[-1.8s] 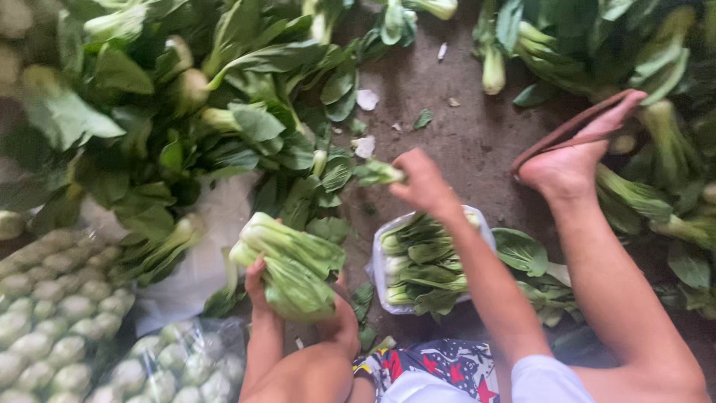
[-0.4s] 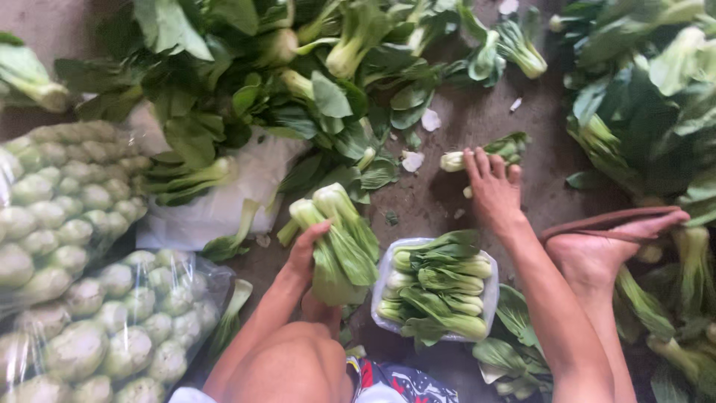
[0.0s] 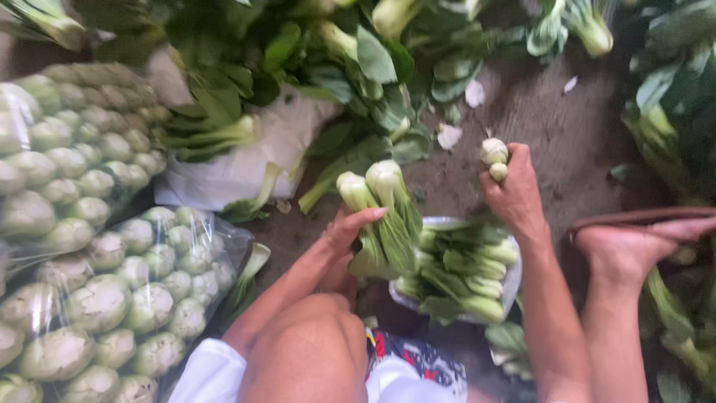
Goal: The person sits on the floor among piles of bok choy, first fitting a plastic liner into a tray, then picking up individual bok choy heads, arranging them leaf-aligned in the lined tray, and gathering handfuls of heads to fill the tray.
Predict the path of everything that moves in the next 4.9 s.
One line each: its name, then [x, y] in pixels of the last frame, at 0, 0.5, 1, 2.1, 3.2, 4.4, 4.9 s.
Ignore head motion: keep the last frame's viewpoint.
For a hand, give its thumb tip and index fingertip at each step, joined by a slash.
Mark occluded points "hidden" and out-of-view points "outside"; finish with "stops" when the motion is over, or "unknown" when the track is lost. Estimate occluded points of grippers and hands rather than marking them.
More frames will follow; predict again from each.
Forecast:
plastic-lined tray of bok choy: [456, 272] [456, 272] [456, 272] [442, 281] [445, 283] [473, 333] [473, 333]
bunch of bok choy: [380, 218] [430, 265] [493, 337] [427, 306] [419, 295] [423, 309] [423, 309]
small bok choy head: [494, 157] [455, 266] [524, 333] hidden hidden hidden hidden
small bunch of bok choy: hidden hidden hidden hidden hidden [445, 274] [500, 304]
left hand: [379, 214]/[389, 198] [414, 307]/[434, 248] [417, 306]/[441, 265] [382, 274]/[389, 256] [411, 242]/[402, 238] outside [437, 116]/[429, 96]
right hand: [482, 170]/[500, 147] [394, 288]/[468, 250] [460, 367]/[524, 315] [402, 322]/[417, 280] [397, 309]/[409, 267] [425, 292]/[454, 253] [550, 307]/[506, 264]

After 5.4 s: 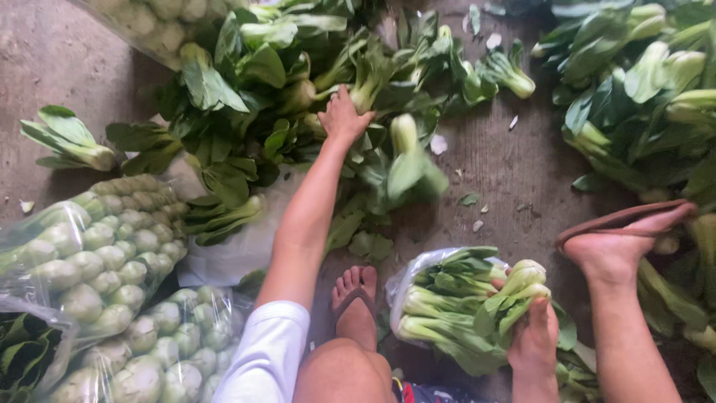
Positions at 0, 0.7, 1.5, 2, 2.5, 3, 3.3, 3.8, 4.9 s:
small bunch of bok choy: [515, 300] [445, 282] [438, 285] [404, 266] [410, 276] [429, 272] [431, 272] [443, 268] [451, 286]
slender pale bok choy head: [411, 157] [405, 174] stops
green bok choy head: hidden hidden hidden hidden outside [431, 141] stops
left hand: [380, 112]/[347, 83] [455, 284]/[451, 246] [443, 288]/[453, 266] [394, 254]/[425, 244] [414, 275]/[422, 258] [441, 279]/[438, 255] [444, 280]/[443, 255] [456, 299]/[449, 242] [435, 262]/[430, 269]
right hand: [549, 302]/[516, 272] [500, 293]/[527, 261] [459, 303]/[472, 285] [528, 250]/[533, 236] [481, 309]/[483, 289] [454, 297]/[468, 276] [457, 285]/[469, 263] [453, 281]/[469, 261] [443, 301]/[451, 272]

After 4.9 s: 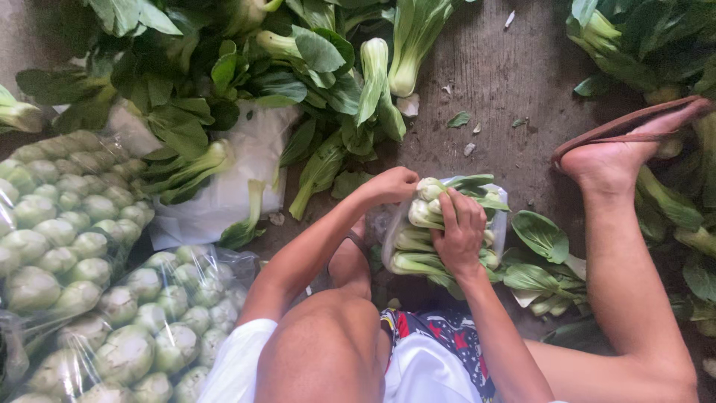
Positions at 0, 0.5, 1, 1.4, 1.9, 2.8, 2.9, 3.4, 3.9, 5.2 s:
plastic-lined tray of bok choy: [445, 227] [447, 232] [446, 233] [438, 234] [430, 229] [423, 231] [434, 233] [432, 234] [426, 227] [440, 164]
left hand: [424, 185]/[419, 192] [427, 182]/[417, 180] [413, 186]/[405, 179] [388, 270]/[383, 250] [384, 239]/[381, 232] [409, 196]/[402, 180] [411, 197]/[403, 175] [410, 204]/[416, 187] [403, 187]/[405, 176] [395, 116]/[386, 92]
right hand: [435, 223]/[442, 192] [432, 231]/[429, 192] [412, 231]/[423, 199] [407, 282]/[426, 216] [403, 273]/[416, 209] [474, 193]/[480, 175] [507, 180]/[508, 169] [484, 203]/[469, 189] [496, 219]/[504, 199] [547, 203]/[549, 182]

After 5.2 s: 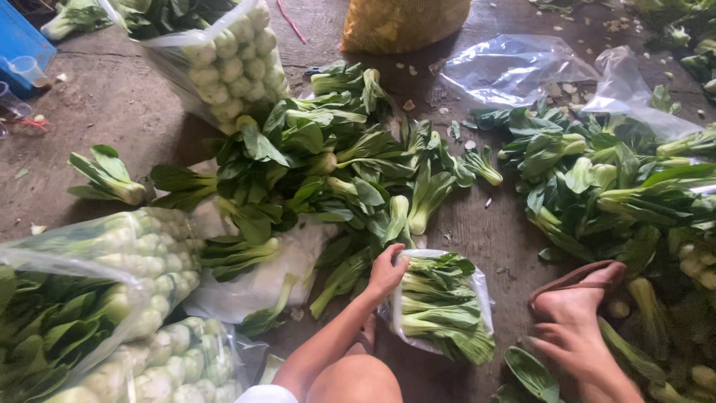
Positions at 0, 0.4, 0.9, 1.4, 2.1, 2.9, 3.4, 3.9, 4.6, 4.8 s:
large leafy bok choy head: hidden hidden hidden hidden [639, 217] [630, 284] [648, 320] outside [382, 179] [391, 180]
long bok choy head: hidden hidden hidden hidden hidden hidden [610, 308] [610, 308] [535, 317] [535, 308]
handful of bok choy heads: hidden hidden hidden hidden hidden hidden [517, 310] [536, 322] [517, 303] [512, 298]
left hand: [412, 252]/[406, 237] [402, 250]/[403, 243] [408, 247]/[408, 247] [509, 209]/[490, 201] [648, 180]/[593, 171] [569, 277]/[535, 255] [520, 303]/[492, 298] [545, 317]/[513, 306] [399, 217]/[411, 210] [474, 248]/[472, 248]
right hand: [523, 339]/[523, 325] [587, 352]/[565, 337] outside outside [649, 239]/[604, 232] [568, 293]/[561, 286] [650, 346]/[661, 358] [683, 346]/outside [546, 302]/[558, 304] [515, 320]/[557, 302]

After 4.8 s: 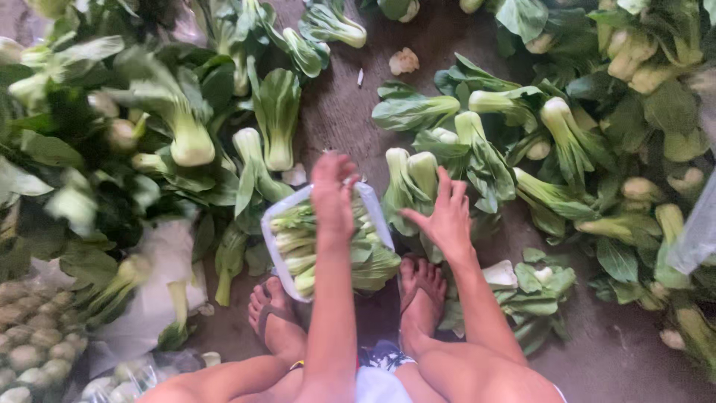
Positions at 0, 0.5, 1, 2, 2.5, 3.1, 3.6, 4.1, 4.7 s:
long bok choy head: [425, 185] [463, 200] [137, 154] [137, 135] stops
handful of bok choy heads: [399, 185] [417, 196] [407, 201] [415, 216] [402, 215] [401, 216] [402, 193] [424, 219] [419, 208]
thick bok choy head: hidden hidden [492, 79] [426, 93] [426, 93] [426, 93] [611, 163] [72, 54] [72, 54]
plump bok choy head: hidden hidden hidden [450, 173] [353, 113] [220, 30] [209, 33] stops
left hand: [328, 156]/[333, 151] [416, 168]/[390, 163] [393, 186]/[405, 181] [405, 186]/[421, 182] [380, 179]/[399, 175] [392, 184]/[402, 180] [420, 188]/[410, 163] [425, 212]/[428, 199] [406, 203]/[417, 182]
right hand: [407, 208]/[448, 167] [462, 197]/[471, 166] [469, 122]/[495, 98] [452, 180]/[471, 139] [482, 215]/[510, 203] [436, 149]/[446, 125] [649, 181]/[632, 158] [459, 84]/[465, 98] [454, 166]/[469, 140]

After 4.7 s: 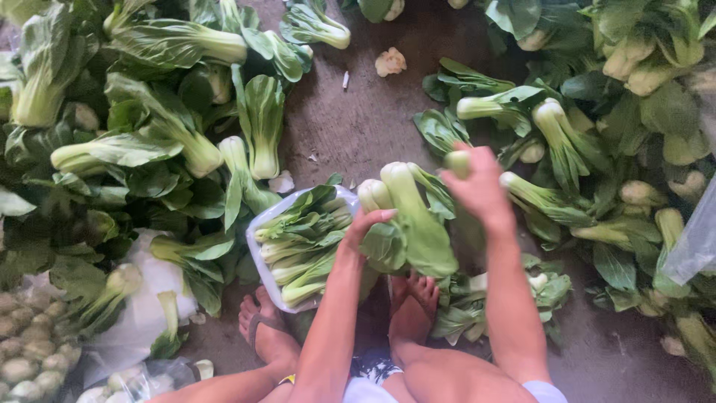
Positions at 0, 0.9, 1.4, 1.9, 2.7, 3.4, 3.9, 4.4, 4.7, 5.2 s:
plastic-lined tray of bok choy: [304, 246] [304, 246] [304, 246] [304, 246] [304, 246] [304, 246] [304, 246] [304, 246] [315, 243] [319, 249]
handful of bok choy heads: [403, 218] [432, 224] [407, 207] [417, 212] [431, 220] [416, 199] [467, 253] [329, 253] [327, 266] [332, 261]
broad-leaved bok choy head: [442, 134] [442, 134] [480, 189] [319, 132] [329, 129] stops
pair of bok choy heads: [539, 201] [539, 201] [539, 201] [520, 199] [483, 235] [477, 210] [497, 259] [356, 254] [348, 274] [349, 267]
left hand: [390, 213]/[403, 189] [450, 251]/[432, 193] [424, 231]/[412, 184] [433, 237]/[427, 191] [439, 249]/[437, 187] [434, 237]/[422, 170] [458, 305]/[445, 197] [335, 270]/[358, 224] [332, 281]/[351, 243] [337, 274]/[355, 242]
right hand: [442, 172]/[457, 145] [497, 247]/[463, 197] [497, 216]/[516, 185] [520, 218]/[534, 175] [469, 240]/[472, 194] [454, 224]/[491, 174] [526, 304]/[520, 224] [413, 239]/[405, 218] [373, 244]/[378, 242] [377, 251]/[372, 258]

